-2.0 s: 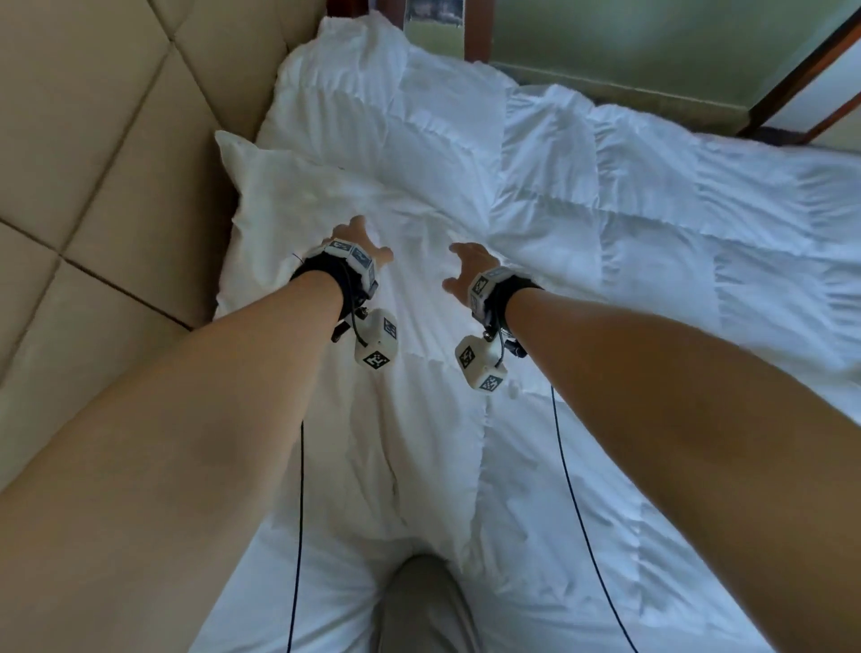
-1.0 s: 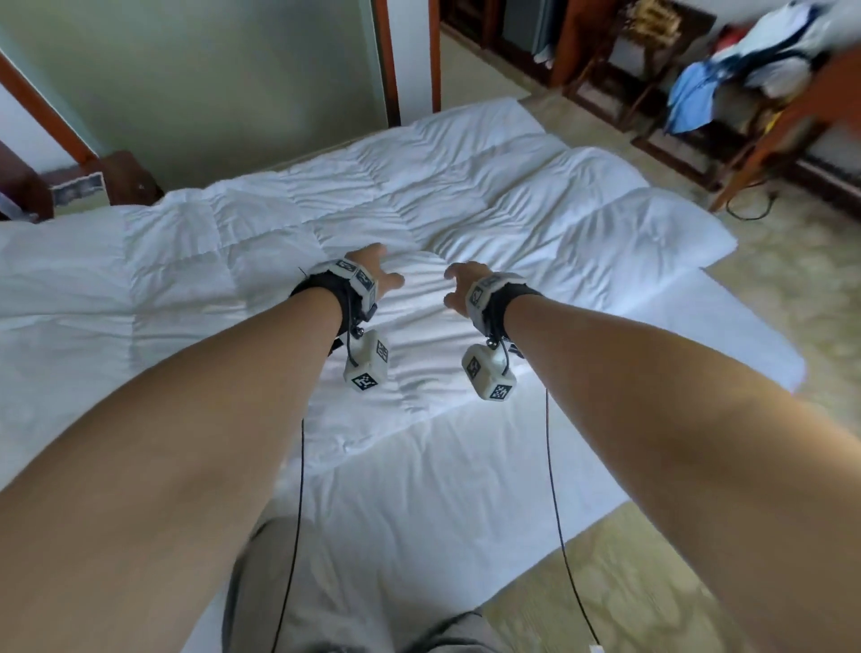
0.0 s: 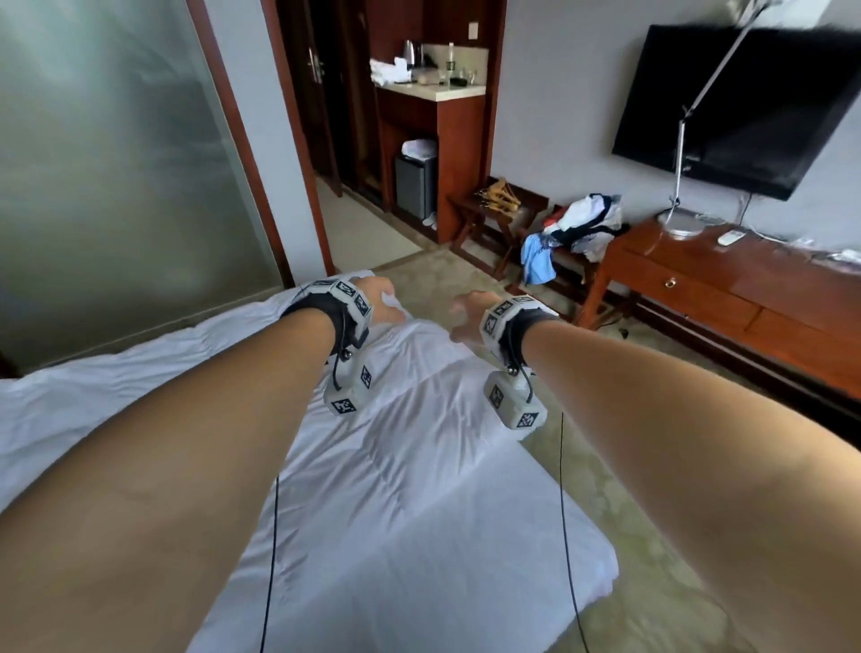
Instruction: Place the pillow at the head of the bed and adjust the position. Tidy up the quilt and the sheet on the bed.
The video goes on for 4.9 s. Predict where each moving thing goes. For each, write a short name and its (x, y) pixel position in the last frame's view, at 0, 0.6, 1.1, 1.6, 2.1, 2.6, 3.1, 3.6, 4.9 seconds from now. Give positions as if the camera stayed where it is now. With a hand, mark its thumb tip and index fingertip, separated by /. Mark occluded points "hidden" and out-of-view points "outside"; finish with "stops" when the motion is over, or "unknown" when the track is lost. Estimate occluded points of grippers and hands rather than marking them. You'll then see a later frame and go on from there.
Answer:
left hand: (406, 315)/(388, 290) (495, 250)/(467, 239) (481, 202)/(457, 201) (442, 160)/(422, 156) (376, 151)/(356, 151) (291, 121)/(271, 121) (216, 119)/(197, 118) (150, 156)/(132, 161) (70, 223)/(70, 232)
right hand: (454, 334)/(456, 304) (540, 256)/(521, 237) (520, 206)/(501, 196) (468, 162)/(451, 155) (393, 141)/(377, 137) (307, 115)/(290, 110) (230, 112)/(212, 108) (155, 140)/(141, 143) (15, 221)/outside

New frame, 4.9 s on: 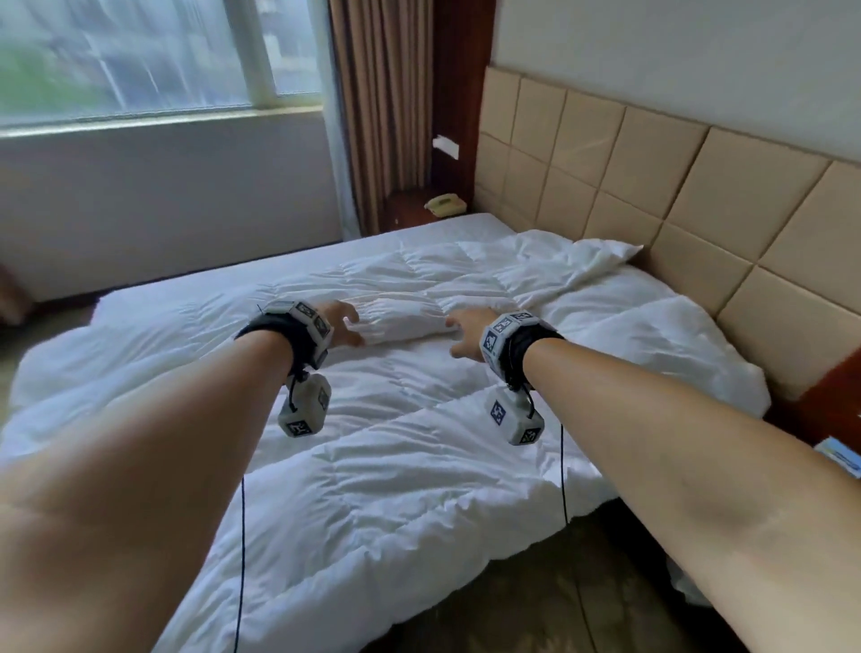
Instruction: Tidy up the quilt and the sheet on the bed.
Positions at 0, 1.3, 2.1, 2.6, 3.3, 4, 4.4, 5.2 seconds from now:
white quilt: (404, 370) (374, 345) (375, 350) (386, 368) (412, 331) (455, 321) (450, 317) (487, 279)
left hand: (362, 338)/(352, 319) (346, 350)/(345, 329) (343, 371)/(351, 355) (356, 398)/(366, 381) (465, 334)/(464, 320) (485, 332)/(486, 316) (494, 347)/(500, 334) (576, 270)/(568, 260)
right hand: (451, 345)/(447, 316) (404, 338)/(389, 321) (408, 346)/(391, 347) (436, 373)/(412, 366) (511, 338)/(499, 326) (536, 309)/(525, 312) (550, 317)/(543, 324) (611, 275)/(599, 266)

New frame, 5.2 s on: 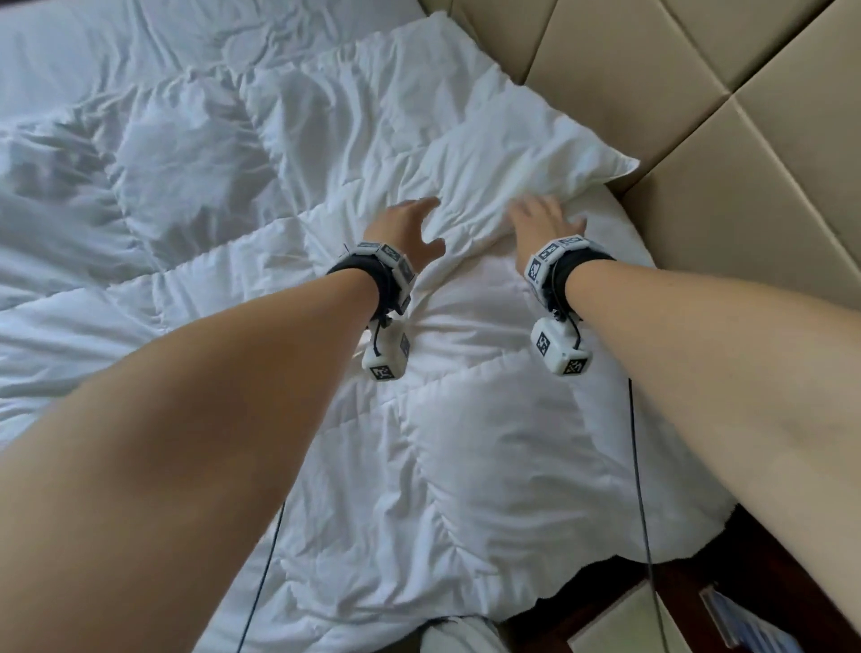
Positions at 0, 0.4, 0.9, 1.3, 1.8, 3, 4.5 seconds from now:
white quilt: (121, 310) (237, 256) (211, 296) (32, 394) (32, 394) (32, 394) outside
left hand: (436, 240)/(429, 195) (463, 229)/(479, 190) (521, 263)/(546, 229) (393, 352)/(380, 259) outside outside outside
right hand: (527, 253)/(508, 215) (576, 199)/(554, 192) (634, 262)/(609, 245) (495, 330)/(465, 280) outside outside outside

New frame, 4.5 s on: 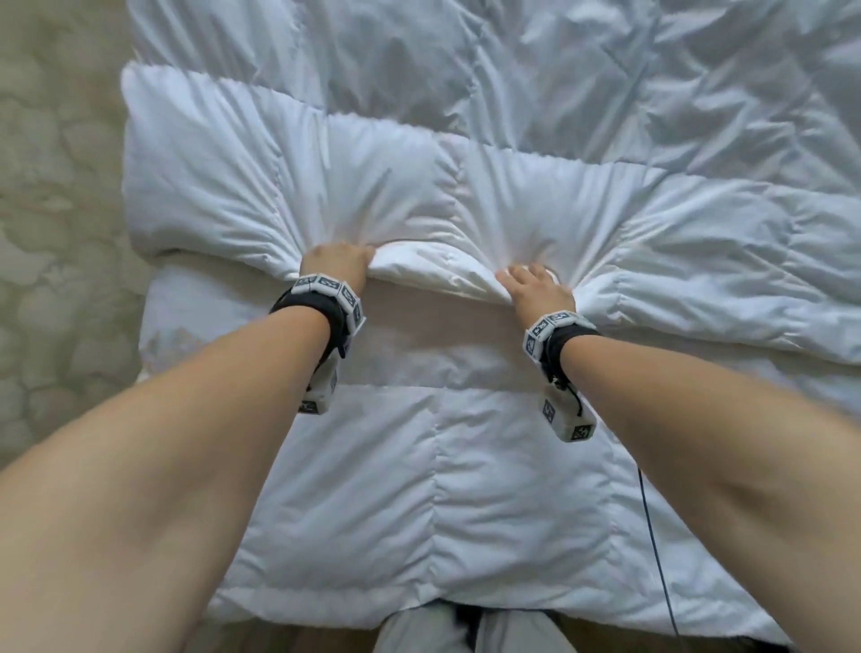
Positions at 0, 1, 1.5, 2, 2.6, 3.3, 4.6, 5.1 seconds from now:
white quilt: (659, 296) (550, 313) (446, 275) (457, 278) (569, 305) (569, 305) outside outside
left hand: (353, 254)/(369, 248) (211, 348)/(209, 302) (192, 275)/(199, 206) (138, 234)/(164, 224) (149, 380)/(158, 319) (130, 579)/(121, 510) outside outside
right hand: (521, 290)/(500, 272) (363, 349)/(331, 300) (272, 280)/(250, 219) (255, 275)/(235, 244) (244, 396)/(241, 343) (198, 612)/(214, 551) outside outside

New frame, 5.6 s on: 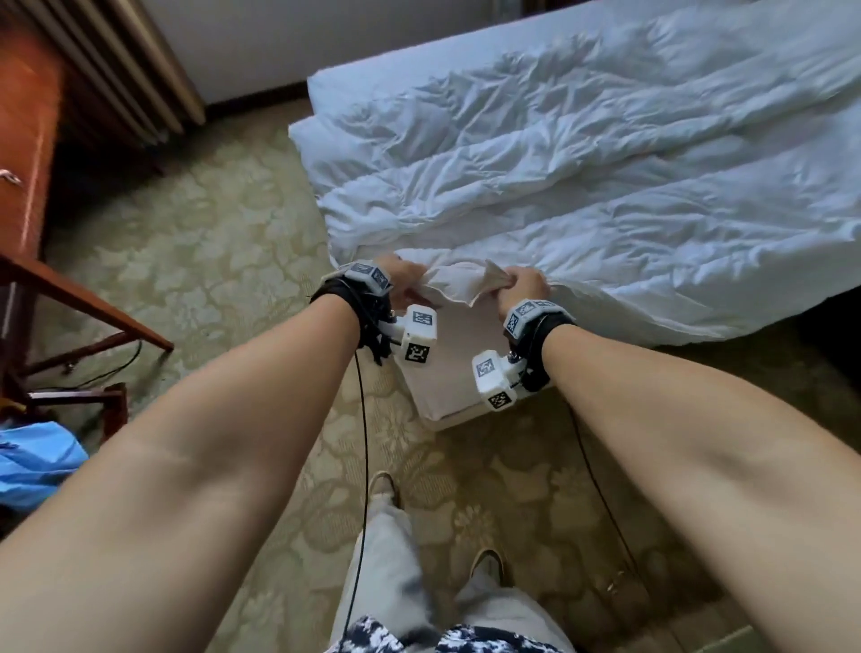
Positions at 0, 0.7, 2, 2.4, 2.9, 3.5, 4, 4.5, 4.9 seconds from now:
white quilt: (632, 175) (531, 57) outside (391, 61) (392, 67) (410, 51) (721, 97) stops
left hand: (425, 279)/(424, 284) (315, 99)/(319, 110) (275, 45)/(276, 51) (289, 107)/(286, 109) (296, 113)/(293, 112) (308, 81)/(301, 106) (296, 24)/(286, 19) outside outside
right hand: (498, 285)/(494, 282) (377, 104)/(377, 105) (324, 23)/(318, 27) (328, 90)/(324, 95) (333, 98)/(331, 104) (322, 84)/(330, 82) (320, 28)/(334, 19) outside outside

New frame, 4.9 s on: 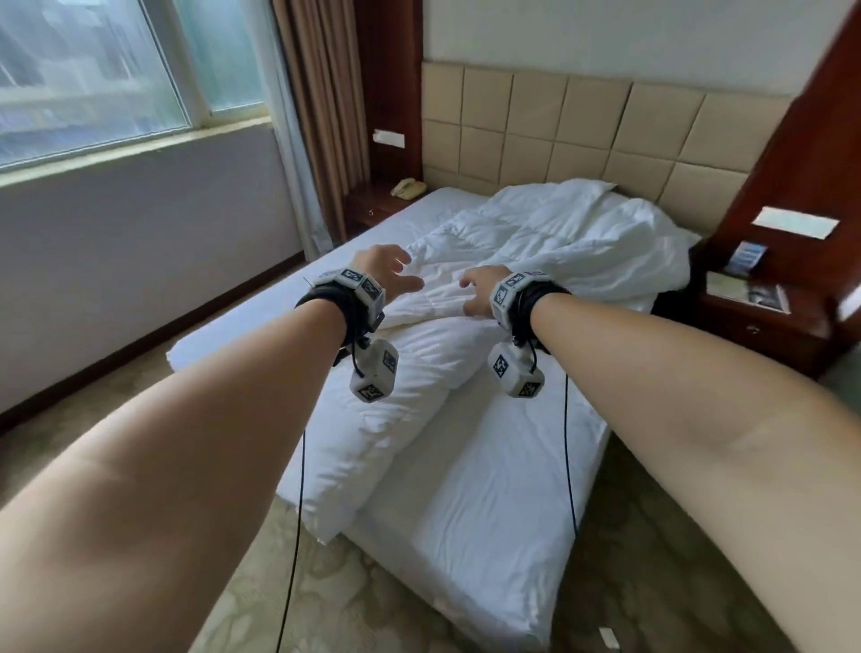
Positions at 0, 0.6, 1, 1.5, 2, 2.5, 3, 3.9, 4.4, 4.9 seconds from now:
white quilt: (491, 256) (491, 256) (491, 256) (491, 256) (491, 256) (491, 256) (491, 256) (634, 203) (659, 176) (652, 157)
left hand: (425, 282)/(411, 264) (706, 244)/(677, 225) (823, 200)/(792, 182) (820, 178)/(799, 168) (772, 175)/(757, 169) (718, 191)/(714, 191) (680, 246)/(662, 238) (677, 226)/(675, 231) (681, 181)/(673, 183) (662, 142)/(663, 147)
right hand: (466, 304)/(468, 279) (750, 280)/(741, 250) outside/(857, 223) outside (802, 196)/(795, 188) (744, 215)/(736, 212) (696, 240)/(697, 239) (690, 218)/(689, 224) (690, 160)/(681, 166) (691, 160)/(677, 127)

